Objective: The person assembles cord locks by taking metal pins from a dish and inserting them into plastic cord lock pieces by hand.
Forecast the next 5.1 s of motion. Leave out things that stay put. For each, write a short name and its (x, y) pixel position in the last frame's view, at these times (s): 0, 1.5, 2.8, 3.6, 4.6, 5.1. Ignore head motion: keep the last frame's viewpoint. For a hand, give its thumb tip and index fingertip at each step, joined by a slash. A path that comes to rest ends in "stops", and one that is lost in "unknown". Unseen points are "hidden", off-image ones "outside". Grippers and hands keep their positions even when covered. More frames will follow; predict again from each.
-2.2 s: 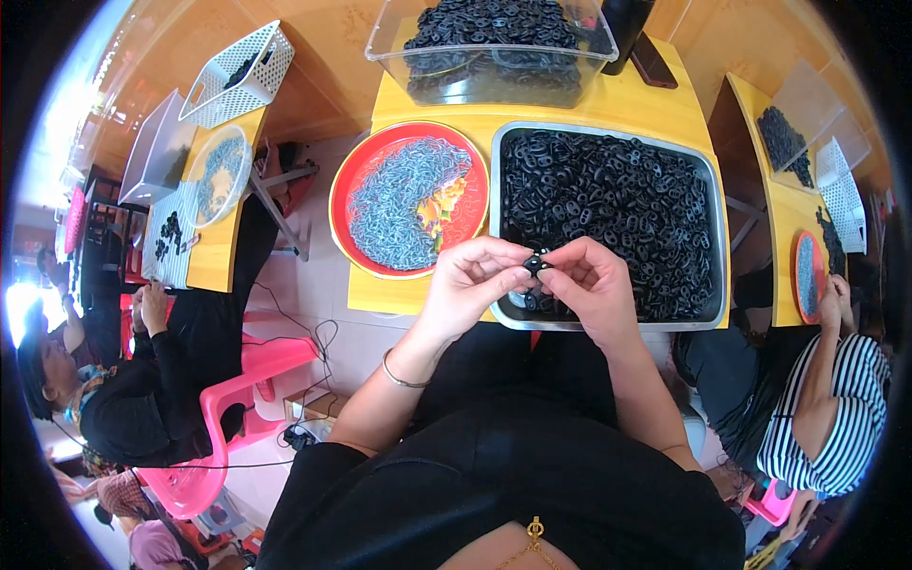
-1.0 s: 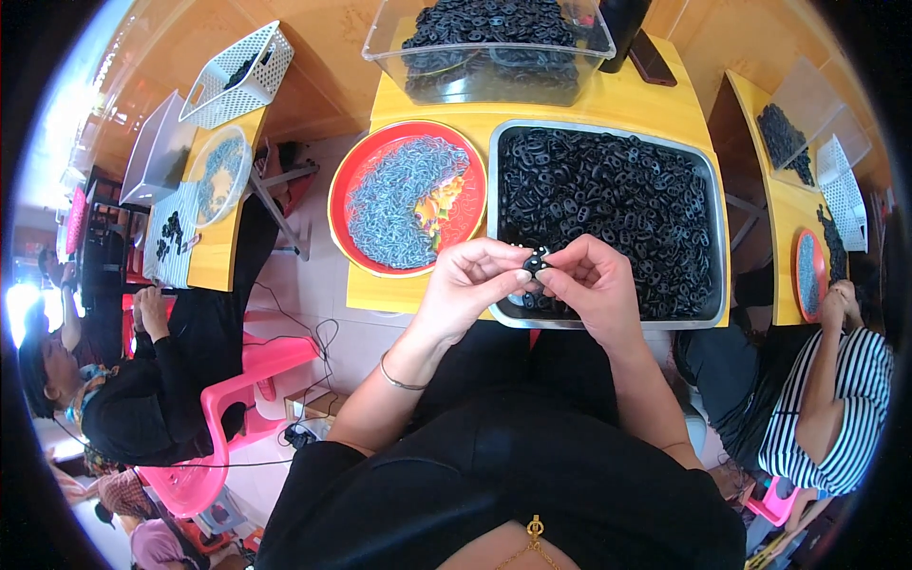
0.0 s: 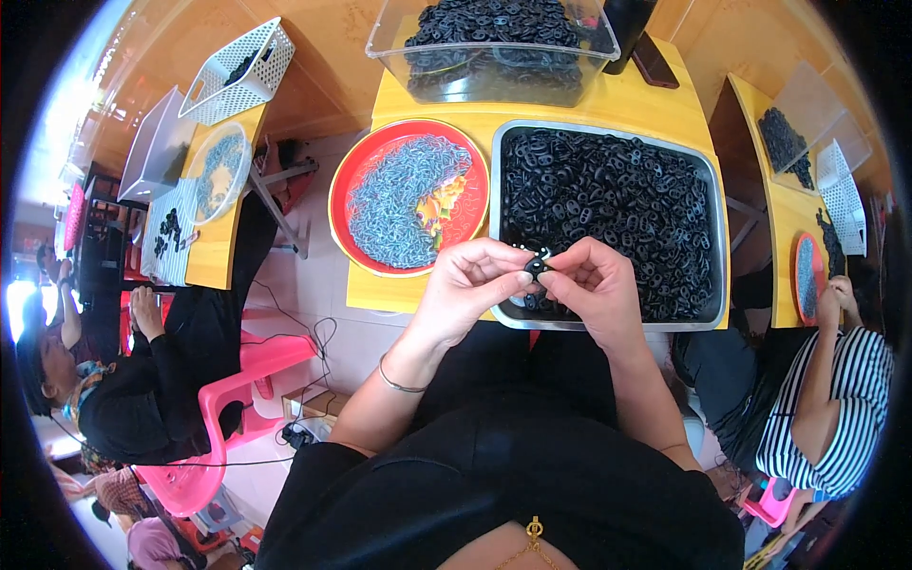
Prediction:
black plastic cord lock: (536, 266) (529, 289) (521, 290) (526, 274) (563, 279) (564, 289)
left hand: (526, 275)/(530, 254) (518, 281)/(508, 265) (511, 284)/(500, 251) (516, 269)/(504, 245) (541, 32)/(541, 28) (515, 78)/(521, 75)
right hand: (550, 275)/(554, 262) (529, 305)/(527, 273) (526, 305)/(519, 273) (529, 289)/(519, 255) (562, 293)/(564, 265) (566, 302)/(564, 274)

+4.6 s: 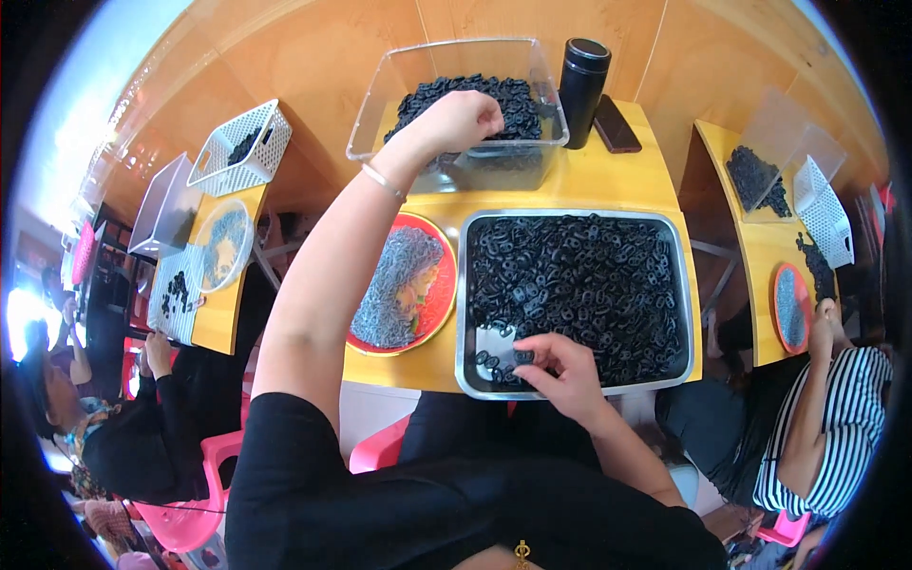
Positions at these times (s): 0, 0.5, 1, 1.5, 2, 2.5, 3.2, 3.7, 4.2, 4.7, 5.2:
black plastic cord lock: (523, 356) (525, 365) (536, 358) (580, 176) hidden hidden hidden hidden hidden hidden hidden
black plastic cord lock: hidden hidden (476, 107) (450, 335) (468, 317) (481, 331) (484, 337) (481, 335) (481, 325) (479, 331) (483, 343)
left hand: (498, 125)/(499, 119) (482, 168)/(489, 163) (473, 108)/(469, 102) (449, 332)/(454, 317) (460, 322)/(464, 294) (470, 332)/(468, 318) (475, 332)/(468, 325) (470, 332)/(464, 325) (469, 325)/(464, 310) (468, 331)/(467, 305) (474, 341)/(469, 290)
right hand: (523, 368)/(523, 344) (527, 376)/(524, 351) (537, 364)/(537, 344) (577, 183)/(579, 161) (496, 286)/(478, 259) (491, 343)/(476, 311) (492, 347)/(489, 322) (485, 352)/(478, 320) (484, 336)/(491, 323) (481, 339)/(488, 319) (478, 357)/(476, 331)

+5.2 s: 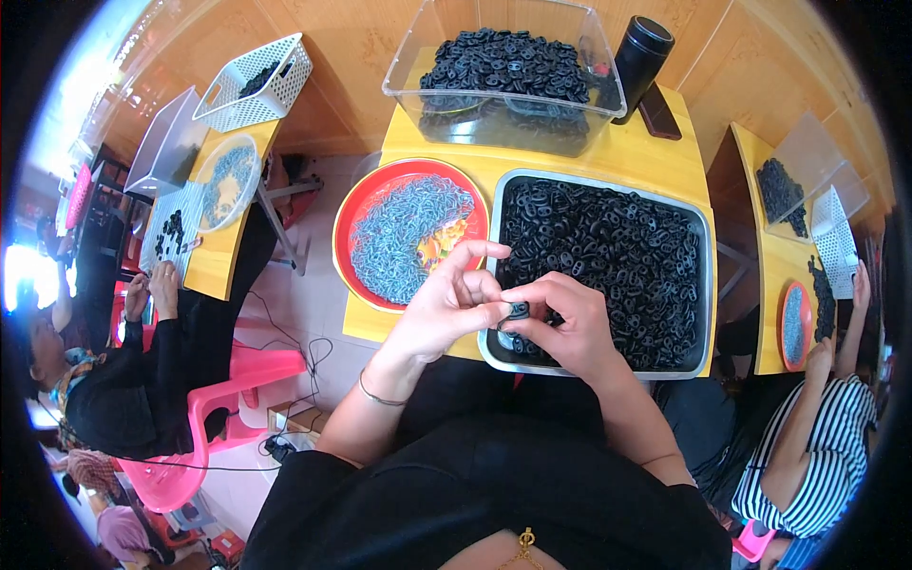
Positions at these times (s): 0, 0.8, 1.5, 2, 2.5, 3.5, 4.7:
left hand: (510, 306)/(508, 249) (508, 307)/(510, 252) (474, 41)/(470, 36) (512, 249)/(518, 240) (411, 277)/(395, 237) (464, 323)/(458, 303) (502, 289)/(502, 281)
right hand: (511, 324)/(513, 296) (518, 324)/(511, 288) (558, 308)/(551, 287) (573, 307)/(568, 292) (516, 332)/(512, 315) (469, 237)/(464, 225) (515, 327)/(520, 314)

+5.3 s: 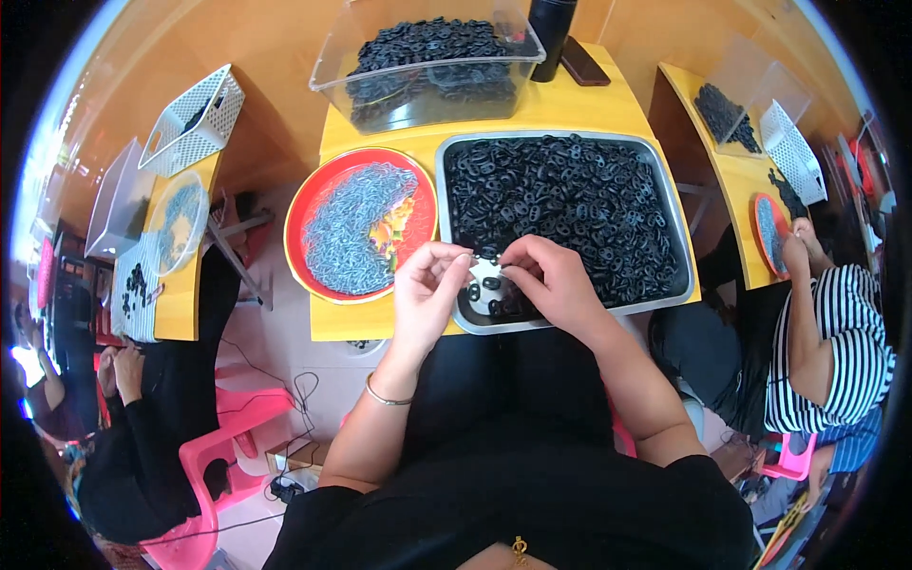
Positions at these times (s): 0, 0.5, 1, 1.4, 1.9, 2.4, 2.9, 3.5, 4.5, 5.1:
small metal pin: (473, 258) (490, 265) (497, 273) (501, 275) (500, 275) (504, 275) (506, 277) (503, 272) (504, 278) hidden
left hand: (470, 255)/(472, 250) (484, 264)/(487, 255) (489, 268)/(493, 269) (493, 273)/(498, 274) (492, 272)/(497, 274) (499, 281)/(504, 272) (501, 283)/(500, 269) (493, 280)/(500, 265) (495, 283)/(502, 270) (495, 279)/(493, 268)

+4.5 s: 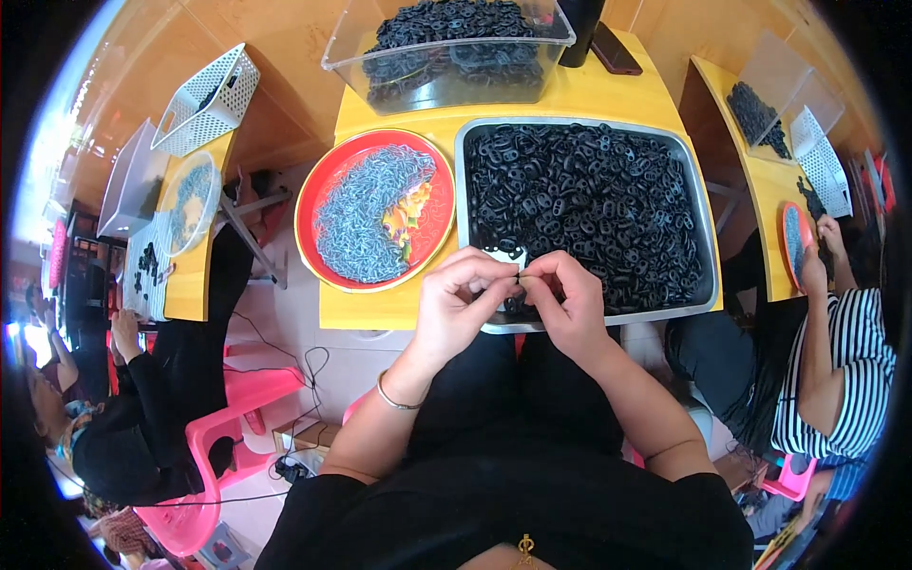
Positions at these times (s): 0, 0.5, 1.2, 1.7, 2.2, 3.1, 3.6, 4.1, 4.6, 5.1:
small black cord lock insert: (522, 278) (516, 278) (521, 278) (522, 279) (533, 275) (541, 254) (542, 256) (533, 264) stops
left hand: (509, 281)/(517, 268) (509, 278)/(508, 266) (509, 278)/(505, 267) (518, 284)/(515, 274) (520, 281)/(520, 270) (514, 282)/(516, 271) (501, 268)/(504, 247) (495, 261)/(505, 242) (498, 261)/(504, 247) (504, 272)/(504, 245)
right hand: (529, 279)/(533, 273) (531, 278)/(534, 273) (532, 280)/(533, 269) (534, 279)/(537, 276) (544, 267)/(543, 265) (550, 257)/(546, 247) (547, 262)/(538, 244) (545, 267)/(535, 252) (542, 270)/(539, 257) (543, 270)/(541, 258)

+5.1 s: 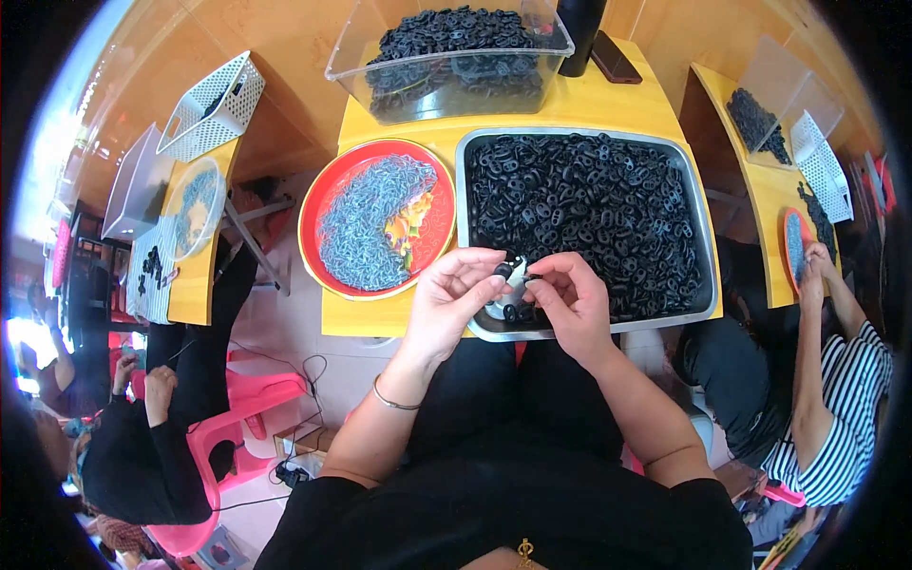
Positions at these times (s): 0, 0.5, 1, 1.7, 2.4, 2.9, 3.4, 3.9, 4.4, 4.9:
black cord lock housing: (503, 269) (527, 286) (508, 273) (508, 278) (516, 283) (517, 283) (517, 290) (520, 296) stops
left hand: (501, 281)/(501, 254) (513, 286)/(517, 269) (506, 284)/(507, 250) (506, 286)/(511, 259) (513, 290)/(518, 264) (514, 289)/(522, 264) (508, 286)/(513, 259) (510, 289)/(504, 281) (513, 295)/(504, 293) (514, 293)/(504, 289)
right hand: (540, 279)/(538, 267) (543, 288)/(534, 274) (534, 283)/(531, 267) (529, 287)/(529, 272) (527, 289)/(538, 275) (526, 290)/(539, 277) (517, 307)/(521, 271) (517, 312)/(521, 281) stops

